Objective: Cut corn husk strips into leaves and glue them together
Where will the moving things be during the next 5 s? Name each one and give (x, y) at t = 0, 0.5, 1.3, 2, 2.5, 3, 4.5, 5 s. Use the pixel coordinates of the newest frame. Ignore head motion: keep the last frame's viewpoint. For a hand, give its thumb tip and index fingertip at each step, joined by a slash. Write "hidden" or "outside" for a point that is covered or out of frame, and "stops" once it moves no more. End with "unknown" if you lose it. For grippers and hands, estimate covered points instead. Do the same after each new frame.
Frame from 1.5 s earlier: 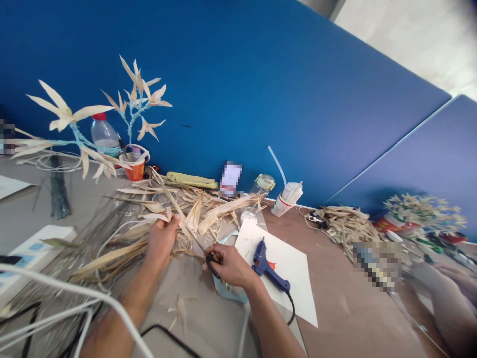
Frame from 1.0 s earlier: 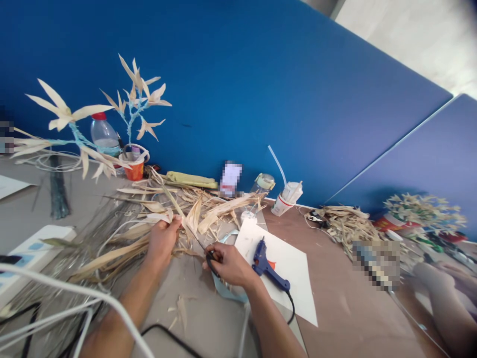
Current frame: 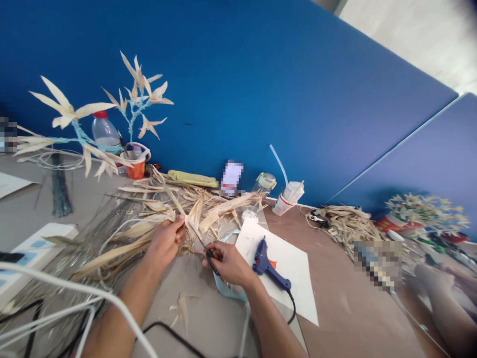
black-handled scissors: (207, 253) (206, 253) (206, 252) (206, 251) (206, 250) (206, 250) (236, 231) (233, 231)
pale corn husk strip: (177, 219) (178, 218) (178, 217) (179, 218) (179, 218) (179, 218) (200, 233) (200, 232)
left hand: (191, 215)/(180, 224) (190, 216)/(177, 225) (190, 215)/(181, 222) (192, 216)/(186, 221) (194, 218)/(187, 223) (194, 218)/(187, 223) (210, 244)/(208, 237) (214, 241)/(206, 245)
right hand: (205, 263)/(203, 257) (204, 262)/(202, 257) (203, 263)/(202, 257) (203, 261)/(202, 254) (203, 260)/(203, 255) (204, 259)/(203, 256) (231, 231)/(235, 220) (228, 233)/(231, 221)

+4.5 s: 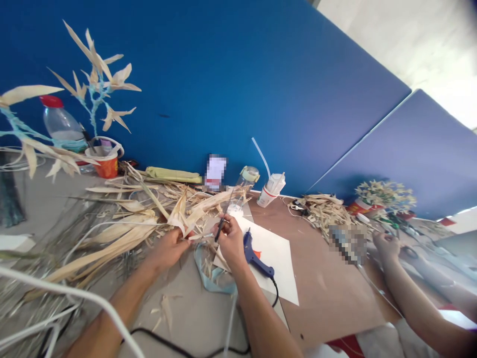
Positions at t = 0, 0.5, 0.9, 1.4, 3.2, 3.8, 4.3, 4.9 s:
black-handled scissors: (220, 227) (217, 227) (196, 240) (195, 240) (204, 232) (196, 249) stops
pale corn husk strip: (182, 232) (181, 231) (170, 226) (176, 226) hidden (154, 216) stops
left hand: (193, 243)/(190, 236) (197, 239)/(189, 244) (186, 225)/(178, 233) (193, 227)/(186, 236) unknown
right hand: (214, 227)/(219, 216) (211, 230)/(214, 217) (193, 246)/(192, 236) (193, 246)/(190, 238) (197, 239)/(201, 226) (192, 258)/(191, 251) (189, 260)/(191, 255) (186, 259)/(191, 256)

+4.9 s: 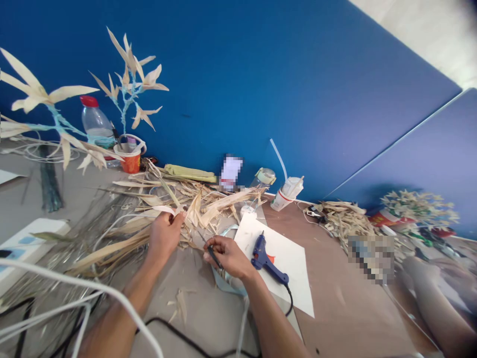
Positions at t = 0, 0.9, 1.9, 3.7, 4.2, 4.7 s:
black-handled scissors: (209, 249) (210, 250) (209, 250) (224, 228) (226, 236) (226, 237)
pale corn husk strip: (171, 210) (170, 210) (170, 210) (177, 214) (193, 224) (189, 224)
left hand: (184, 212)/(180, 222) (183, 213)/(180, 221) (183, 213)/(180, 222) (196, 216)/(191, 219) (210, 229)/(208, 234) (208, 224)/(204, 233)
right hand: (202, 256)/(206, 253) (202, 258)/(206, 253) (203, 259)/(205, 254) (216, 241)/(221, 221) (215, 240)/(216, 224) (214, 241)/(214, 235)

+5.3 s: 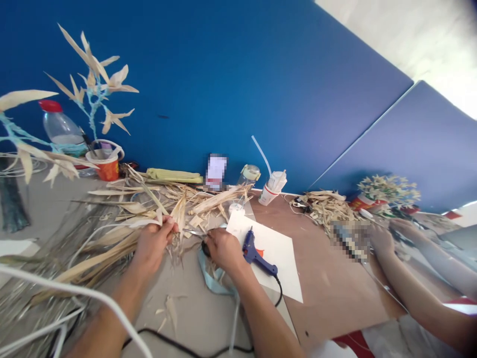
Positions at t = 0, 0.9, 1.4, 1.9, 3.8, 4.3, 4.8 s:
black-handled scissors: (203, 243) (196, 260) (204, 260) stops
pale corn husk strip: (158, 223) hidden hidden (173, 229) hidden (182, 240) (180, 246)
small corn husk leaf: hidden hidden (197, 244) (210, 222) (204, 228) (204, 232) (206, 235)
right hand: (208, 239)/(206, 238) (209, 242)/(204, 244) (206, 249)/(204, 250) (214, 229)/(212, 235) (207, 227)/(205, 241) (204, 228)/(208, 249) (208, 231)/(218, 250)

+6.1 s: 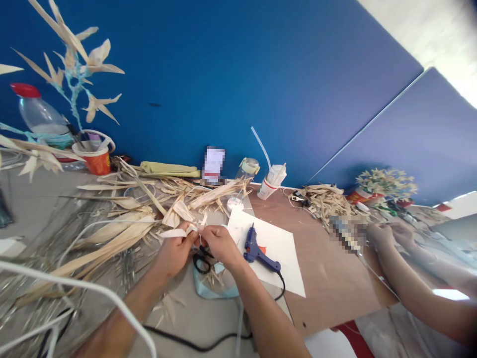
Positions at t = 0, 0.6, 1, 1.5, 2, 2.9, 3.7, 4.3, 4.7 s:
pale corn husk strip: (177, 234) (174, 238) (169, 226) (177, 228) (189, 216) (199, 220) (202, 222) (191, 216) (187, 215)
small corn husk leaf: (203, 222) (208, 227) (222, 204) (212, 221) (213, 221) (213, 220) (212, 221) (199, 213) (195, 210)
left hand: (198, 230)/(196, 240) (188, 228)/(188, 236) (193, 227)/(190, 237) (202, 234)/(198, 234) (194, 226)/(198, 224) (203, 234)/(203, 227) (206, 238)/(204, 235) (197, 227)/(193, 227) (192, 226)/(189, 225)
right hand: (200, 226)/(201, 246) (212, 225)/(222, 244) (226, 212)/(222, 209) (207, 226)/(206, 233) unknown

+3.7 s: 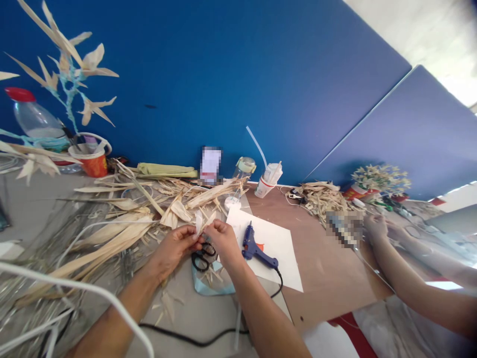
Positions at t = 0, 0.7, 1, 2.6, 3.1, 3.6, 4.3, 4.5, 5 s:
pale corn husk strip: (199, 221) (189, 215) (184, 214) (171, 210) (175, 210) stops
small corn husk leaf: (209, 220) (196, 212) (192, 210) (180, 204) (185, 205) (184, 203) stops
blue hot glue gun: (253, 247) (253, 247) (253, 247) (221, 230) (210, 232) (208, 235) (206, 237) (206, 235) (216, 231)
left hand: (204, 236)/(202, 234) (194, 226)/(191, 226) (190, 225)/(187, 224) (177, 221)/(177, 220) (182, 221)/(180, 220) stops
right hand: (205, 227)/(207, 235) (211, 221)/(213, 212) (215, 229)/(214, 218) (212, 242)/(208, 241) (204, 244)/(202, 247) (202, 246)/(202, 253) (201, 246)/(202, 252) (202, 246)/(203, 253) (209, 241)/(209, 239)

